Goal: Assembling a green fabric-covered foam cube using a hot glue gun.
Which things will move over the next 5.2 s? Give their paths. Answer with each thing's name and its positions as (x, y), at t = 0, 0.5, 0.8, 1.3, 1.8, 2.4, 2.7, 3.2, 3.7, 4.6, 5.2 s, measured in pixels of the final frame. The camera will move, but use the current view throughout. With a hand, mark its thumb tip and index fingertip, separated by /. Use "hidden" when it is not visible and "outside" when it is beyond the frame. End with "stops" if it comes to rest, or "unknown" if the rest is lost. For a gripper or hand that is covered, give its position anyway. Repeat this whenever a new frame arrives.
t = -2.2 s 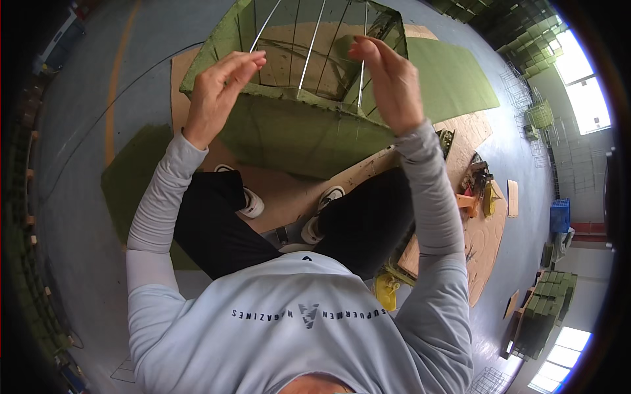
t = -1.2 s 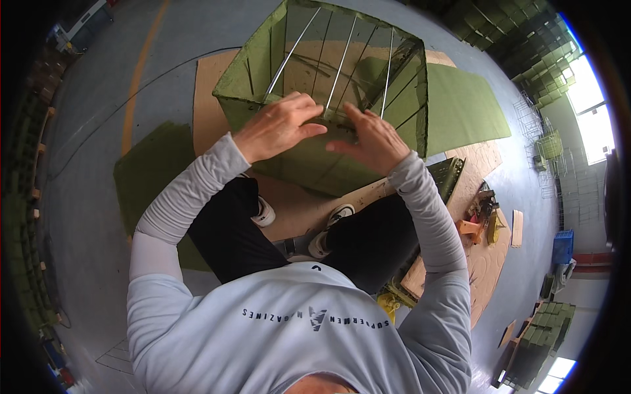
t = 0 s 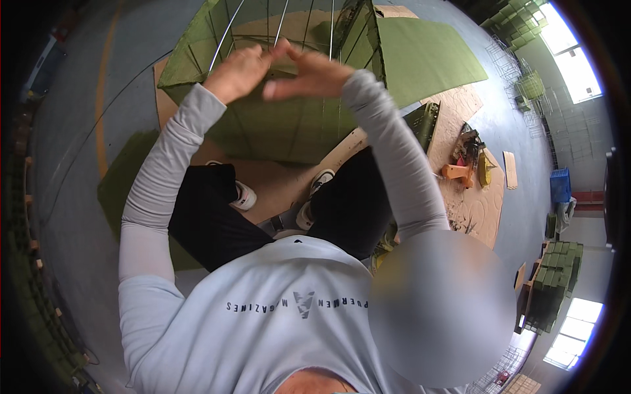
left hand: (273, 52)/(261, 55) (328, 120)/(315, 70) (337, 97)/(322, 72) (310, 101)/(295, 47) (241, 86)/(232, 53) (215, 57)/(220, 76) (276, 98)/(254, 67) (272, 111)/(248, 80) (265, 104)/(236, 50) (178, 69)/(177, 65) (181, 81)/(177, 80)
right hand: (270, 94)/(288, 54) (318, 112)/(354, 56) (312, 105)/(344, 86) (284, 111)/(300, 49) (241, 102)/(257, 46) (291, 52)/(291, 37) (305, 122)/(325, 65) (386, 64)/(381, 61) (322, 103)/(353, 88) (389, 89)/(392, 74) (459, 202)/(461, 197)

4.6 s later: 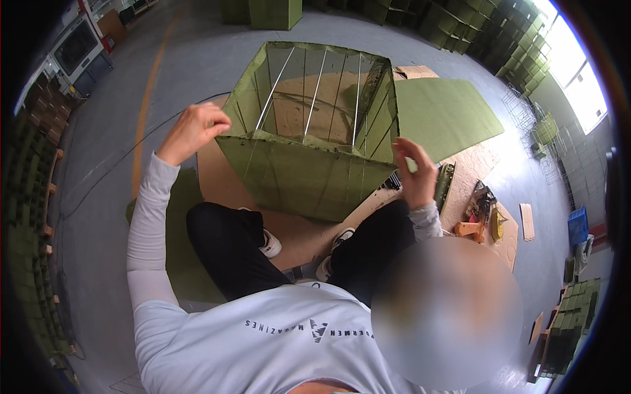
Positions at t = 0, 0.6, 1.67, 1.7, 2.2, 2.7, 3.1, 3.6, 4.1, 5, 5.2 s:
green fabric-covered wire cube frame: (314, 130) (314, 130) (314, 130) (314, 130) (314, 130) (314, 130) (315, 128) (314, 125) (297, 127) stops
left hand: (227, 124)/(226, 120) (228, 134)/(225, 133) (201, 121)/(201, 119) (204, 122)/(203, 118) (208, 117)/(208, 117) (241, 101)/(239, 97) (283, 70)/(281, 83) (266, 67)/(275, 77) (257, 83)/(246, 83) (333, 131)/(322, 128) (333, 133)/(327, 129)
right hand: (400, 153)/(402, 139) (469, 254)/(472, 249) (464, 289)/(468, 293) (462, 291)/(466, 295) (468, 298)/(473, 301) (471, 300)/(481, 300) (471, 253)/(476, 250) (458, 213)/(464, 205) (486, 278)/(488, 276) (469, 294)/(475, 293) (468, 295)/(474, 296)

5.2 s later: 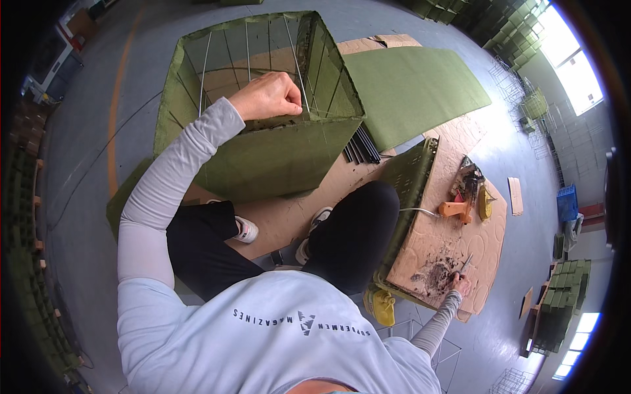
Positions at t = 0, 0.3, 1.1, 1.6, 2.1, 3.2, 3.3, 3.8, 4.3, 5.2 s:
black scissors: (460, 272) (457, 267) (466, 286) (483, 221) (423, 169) (468, 272) (465, 269) stops
left hand: (296, 111)/(290, 108) (289, 99)/(286, 103) (280, 110)/(278, 108) (280, 113)/(274, 112) (226, 104)/(225, 104) (269, 117)/(266, 112) (254, 111)/(253, 107) (287, 137)/(291, 129) (340, 130)/(345, 119) (309, 184)/(312, 175)
right hand: (455, 274)/(461, 276) (449, 266)/(456, 274) (469, 277)/(466, 276) (487, 225)/(484, 215) (425, 187)/(423, 171) (460, 275)/(465, 274) (461, 271)/(465, 271) (402, 172)/(403, 152) (364, 128)/(359, 118) (361, 118)/(373, 130)

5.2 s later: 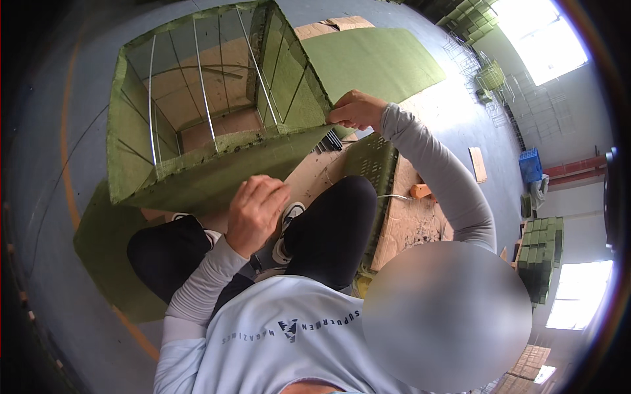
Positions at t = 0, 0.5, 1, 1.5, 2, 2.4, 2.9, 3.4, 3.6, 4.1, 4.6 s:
green fabric-covered wire cube frame: (212, 113) (213, 114) (215, 121) (217, 124) (217, 124) (208, 126) (205, 142) (213, 114) (213, 114) (213, 114) (224, 110)
orange hot glue gun: (421, 191) (421, 191) (421, 191) (421, 191) (421, 191) (421, 191) (421, 191) (421, 191) (421, 191) (426, 186) (442, 184)
left hand: (284, 199)/(286, 189) (282, 219)/(283, 204) (288, 221)/(289, 210) (283, 188)/(285, 169) (305, 137)/(309, 117) (302, 123)/(306, 103) (290, 130)/(292, 114) (276, 125)/(276, 100) (163, 112)/(160, 94) (151, 71)/(150, 79) (160, 45)/(169, 47)
right hand: (327, 116)/(339, 127) (339, 122)/(334, 108) (336, 133)/(330, 127) (314, 140)/(314, 119) (329, 124)/(321, 111) (294, 153)/(305, 125) (282, 148)/(291, 118) (283, 129)/(284, 104) (388, 125)/(394, 122) (417, 183)/(419, 199) (432, 188)/(428, 186)

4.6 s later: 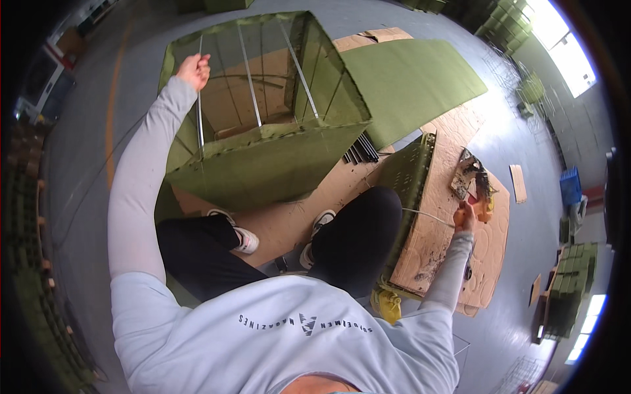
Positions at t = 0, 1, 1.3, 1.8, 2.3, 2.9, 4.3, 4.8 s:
green fabric-covered wire cube frame: (261, 113) (253, 106) (258, 102) (277, 107) (246, 116) (230, 127) stops
orange hot glue gun: (478, 200) (305, 238) (323, 233) (331, 264) (281, 260) (298, 242) (226, 240) (249, 236)
left hand: (201, 53)/(210, 55) (176, 70)/(182, 72) (192, 70)/(190, 66) (213, 57)/(211, 56) (165, 88)/(174, 87) (207, 197)/(175, 168) (181, 192)/(181, 178) (108, 176)/(130, 171)
right hand: (469, 204)/(466, 201) (317, 275)/(303, 241) (331, 270)/(320, 240) (343, 309)/(329, 267) (312, 298)/(292, 257) (320, 280)/(305, 247) (263, 275)/(249, 245) (280, 276)/(267, 243)

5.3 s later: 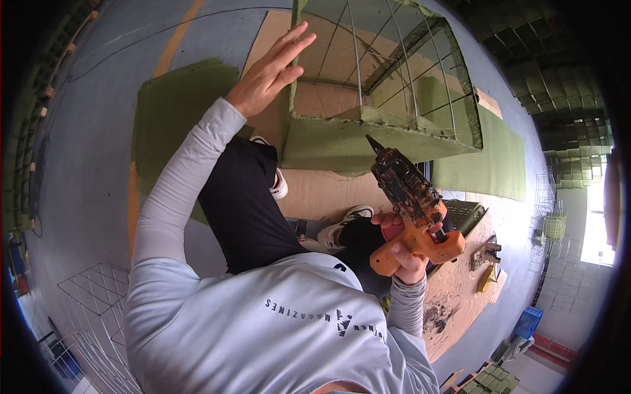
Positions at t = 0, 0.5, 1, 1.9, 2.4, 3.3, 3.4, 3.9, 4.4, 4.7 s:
orange hot glue gun: (414, 207) (379, 188) (368, 182) (363, 180) (374, 184) (385, 186) (389, 187) (403, 190) (413, 192) (417, 193)
left hand: (300, 63)/(309, 33) (323, 56)/(327, 53) (320, 56)/(324, 58) (321, 54)/(324, 55) (318, 54)/(322, 55) (315, 51)/(321, 55) stops
right hand: (393, 251)/(395, 215) (360, 238)/(360, 199) (345, 228)/(342, 198) (342, 223)/(341, 204) (353, 224)/(355, 203) (362, 221)/(364, 202) (366, 222)/(367, 203) (378, 222)/(380, 206) (387, 222)/(392, 205) (392, 221)/(397, 205)

